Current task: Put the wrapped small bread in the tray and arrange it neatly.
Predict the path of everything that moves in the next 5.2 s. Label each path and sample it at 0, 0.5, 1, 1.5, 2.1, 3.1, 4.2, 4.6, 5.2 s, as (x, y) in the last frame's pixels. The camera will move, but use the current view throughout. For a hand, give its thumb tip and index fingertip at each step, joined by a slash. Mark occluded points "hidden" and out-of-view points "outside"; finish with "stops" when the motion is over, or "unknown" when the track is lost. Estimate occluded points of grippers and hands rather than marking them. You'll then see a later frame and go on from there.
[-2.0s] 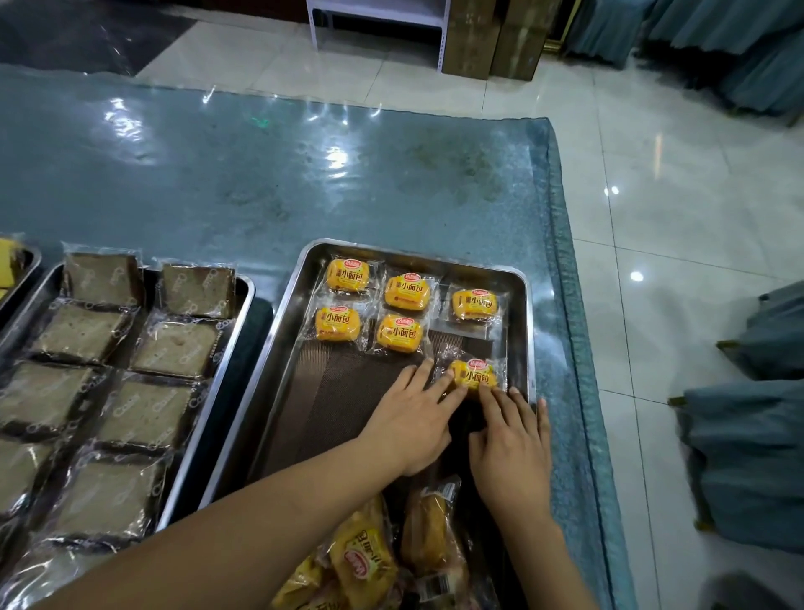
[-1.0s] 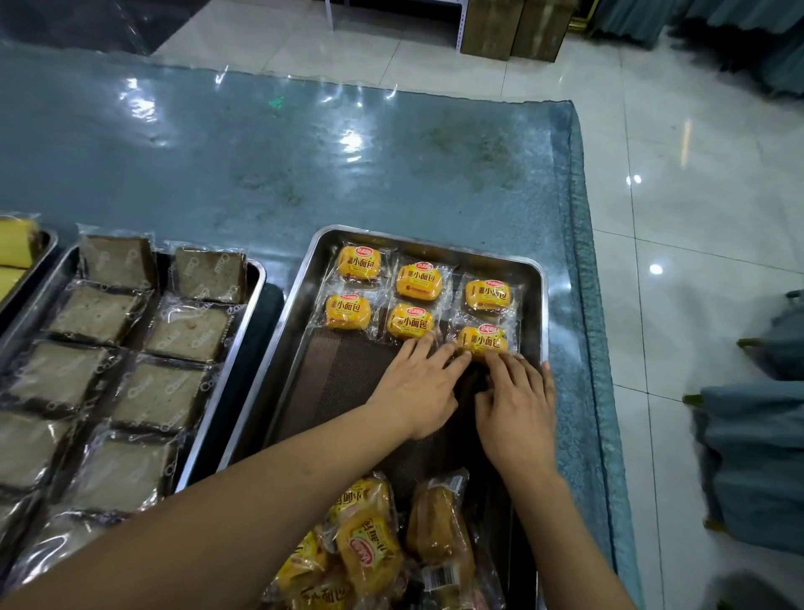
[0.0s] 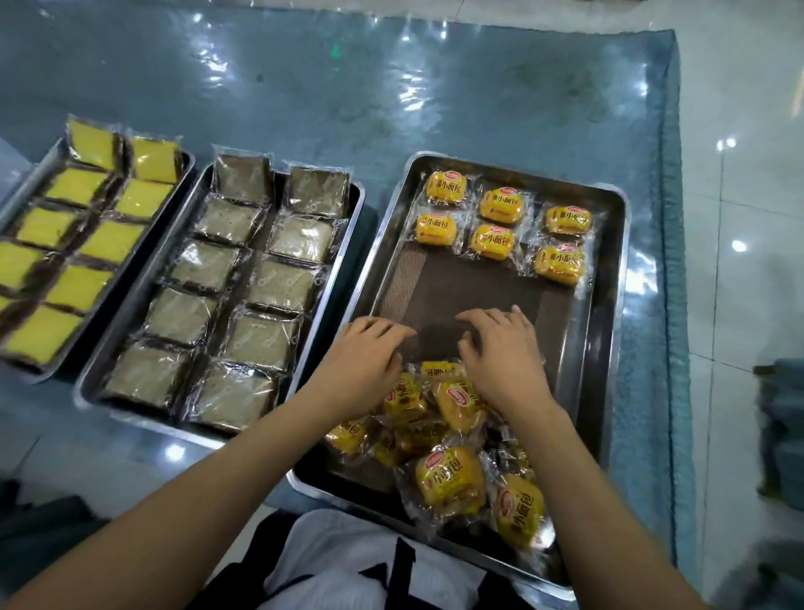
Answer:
yellow wrapped small bread: (404, 397) (402, 392) (399, 377) (394, 360) (397, 324) (409, 297) (422, 266) stops
yellow wrapped small bread: (460, 404) (460, 404) (460, 404) (460, 404) (460, 404) (460, 404) (460, 404) (468, 356) (480, 333)
left hand: (398, 352)/(413, 328) (391, 426)/(405, 404) (388, 426)/(388, 401) (409, 406)/(400, 365) (406, 360)/(390, 338) (401, 333)/(395, 288) (413, 298)/(411, 258) (441, 350)/(459, 331) (467, 358)/(471, 320)
right hand: (466, 332)/(459, 314) (430, 348)/(415, 342) (411, 356)/(401, 360) (411, 342)/(401, 343) (420, 334)/(405, 314) (421, 331)/(419, 292) (471, 292)/(457, 262) (493, 320)/(483, 308) (494, 330)/(488, 313)

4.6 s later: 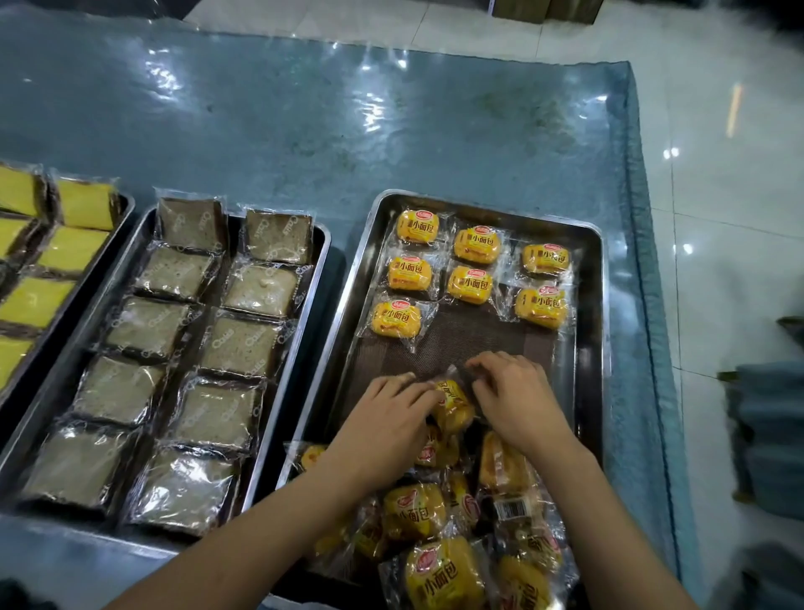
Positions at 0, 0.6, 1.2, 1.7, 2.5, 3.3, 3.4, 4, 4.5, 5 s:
yellow wrapped small bread: (451, 405) (464, 382) (458, 371) (465, 364) (467, 334) stops
yellow wrapped small bread: (436, 449) (436, 449) (436, 449) (436, 449) (436, 449) (436, 449) (436, 449) (427, 445) (434, 438) (434, 432)
left hand: (425, 420)/(443, 393) (454, 423)/(455, 378) (454, 434)/(459, 393) (449, 405)/(452, 358) (448, 380)/(451, 326) (435, 457)/(448, 417) (418, 468)/(424, 442) (420, 485)/(411, 463) (421, 490)/(433, 451) (428, 490)/(423, 447)
right hand: (479, 378)/(466, 363) (481, 389)/(473, 369) (484, 386)/(464, 353) (488, 391)/(481, 351) (481, 378)/(485, 326) (520, 422)/(504, 388) (504, 428)/(486, 404) (454, 446)/(437, 431) (447, 435)/(448, 428) (428, 460)/(434, 414)

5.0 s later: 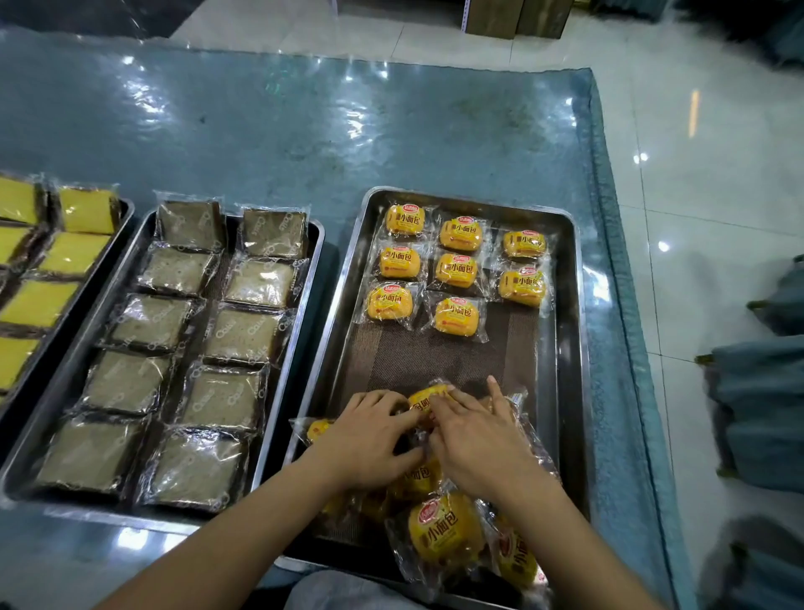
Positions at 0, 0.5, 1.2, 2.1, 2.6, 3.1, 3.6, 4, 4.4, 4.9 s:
yellow wrapped small bread: (430, 401) (416, 381) (416, 380) (486, 374) (520, 361) (518, 332) stops
yellow wrapped small bread: hidden hidden hidden (528, 401) (528, 401) (528, 401) (528, 401) (528, 401) (539, 405) (511, 395)
left hand: (427, 447)/(421, 415) (419, 440)/(415, 410) (387, 400)/(404, 367) (471, 394)/(480, 372) (504, 376)/(517, 351) (503, 352)/(515, 321) (500, 354)/(519, 322) (483, 407)/(509, 375) (506, 415)/(509, 388) (473, 390)/(491, 349)
right hand: (426, 421)/(429, 383) (419, 392)/(406, 361) (436, 408)/(433, 381) (510, 380)/(505, 373) (547, 368)/(537, 358) (541, 346)/(539, 323) (551, 355)/(542, 331) (558, 397)/(555, 369) (555, 417)/(548, 394) (526, 384)/(534, 361)

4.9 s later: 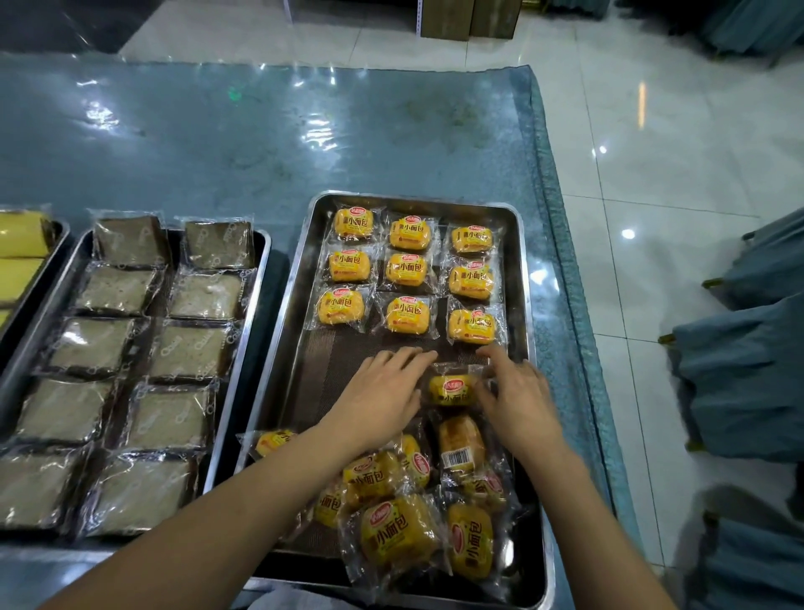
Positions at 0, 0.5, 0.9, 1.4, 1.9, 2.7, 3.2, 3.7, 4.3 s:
yellow wrapped small bread: (454, 389) (448, 373) (411, 370) (349, 361) (326, 353) stops
yellow wrapped small bread: (275, 443) (275, 443) (275, 443) (275, 443) (275, 443) (274, 453) (273, 460) (264, 469) (310, 440)
left hand: (420, 387)/(436, 345) (422, 416)/(440, 375) (406, 403)/(407, 371) (347, 387)/(343, 361) (315, 386)/(316, 352) (319, 417)/(336, 378) (242, 457)/(272, 417) (253, 477)/(265, 446) (291, 459)/(305, 436)
right hand: (473, 376)/(480, 353) (464, 393)/(464, 364) (428, 396)/(423, 365) (362, 390)/(353, 354) (339, 386)/(330, 351) (415, 426)/(407, 389) (336, 452)/(328, 420) (285, 472)/(298, 449) (336, 442)/(322, 411)

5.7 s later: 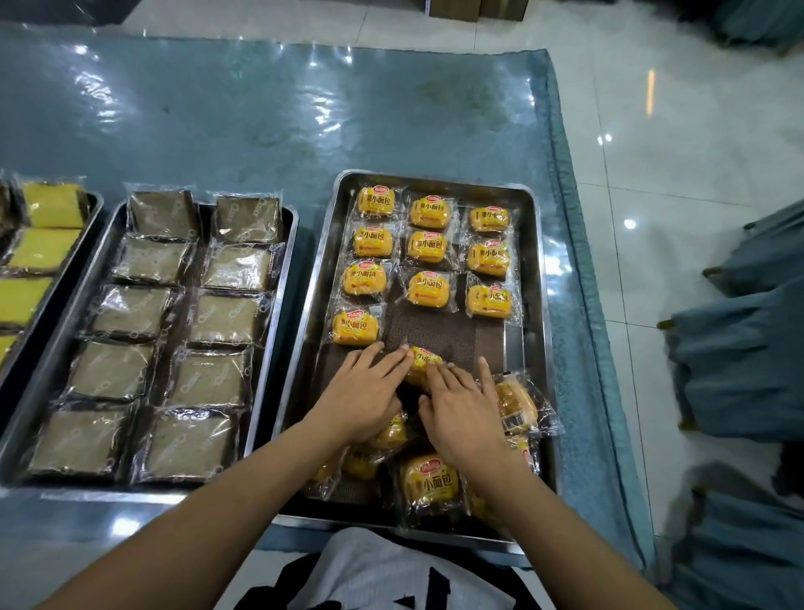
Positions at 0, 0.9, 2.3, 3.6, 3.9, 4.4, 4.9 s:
yellow wrapped small bread: (422, 365) (423, 343) (421, 333) stops
yellow wrapped small bread: (515, 405) (515, 405) (510, 401) (481, 367) (485, 365) (486, 359) (488, 342)
left hand: (400, 390)/(411, 349) (414, 383)/(413, 353) (502, 426)/(512, 392) (473, 400)/(479, 367) (489, 413)/(492, 384) (475, 380)/(478, 360) (487, 376)/(480, 347)
right hand: (421, 388)/(431, 357) (428, 370)/(440, 341) (551, 410)/(554, 398) (502, 386)/(494, 363) (505, 376)/(498, 359) (502, 384)/(500, 380) (505, 376)/(511, 355)

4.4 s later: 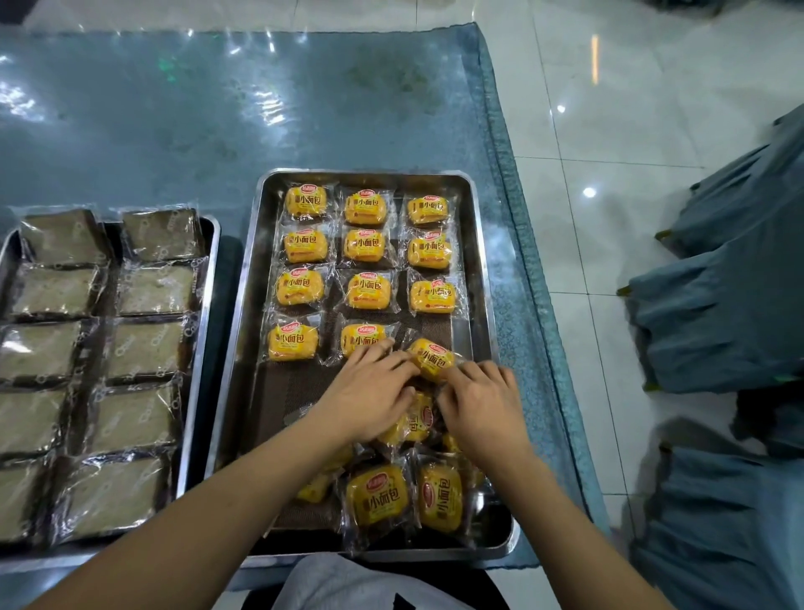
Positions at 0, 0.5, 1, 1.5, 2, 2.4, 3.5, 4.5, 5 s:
yellow wrapped small bread: (432, 358) (433, 341) stops
yellow wrapped small bread: (325, 437) (325, 437) (325, 437) (325, 437) (317, 442) (306, 422) (270, 396) (276, 399) (276, 399)
yellow wrapped small bread: (411, 421) (411, 421) (411, 421) (411, 421) (411, 421) (411, 421) (411, 421) (378, 424) (377, 424)
left hand: (416, 386)/(421, 363) (428, 381)/(423, 349) (410, 376)/(410, 344) (297, 418)/(312, 385) (311, 473)/(316, 458) (301, 471)/(305, 449) (285, 434)/(285, 401) (364, 457)/(377, 414) (371, 463)/(378, 414)
right hand: (445, 387)/(446, 381) (449, 378)/(456, 353) (443, 372)/(449, 345) (383, 395)/(380, 372) (336, 439)/(332, 429) (332, 441)/(332, 430) (310, 421)/(295, 378) (417, 412)/(415, 391) (412, 419)/(416, 385)

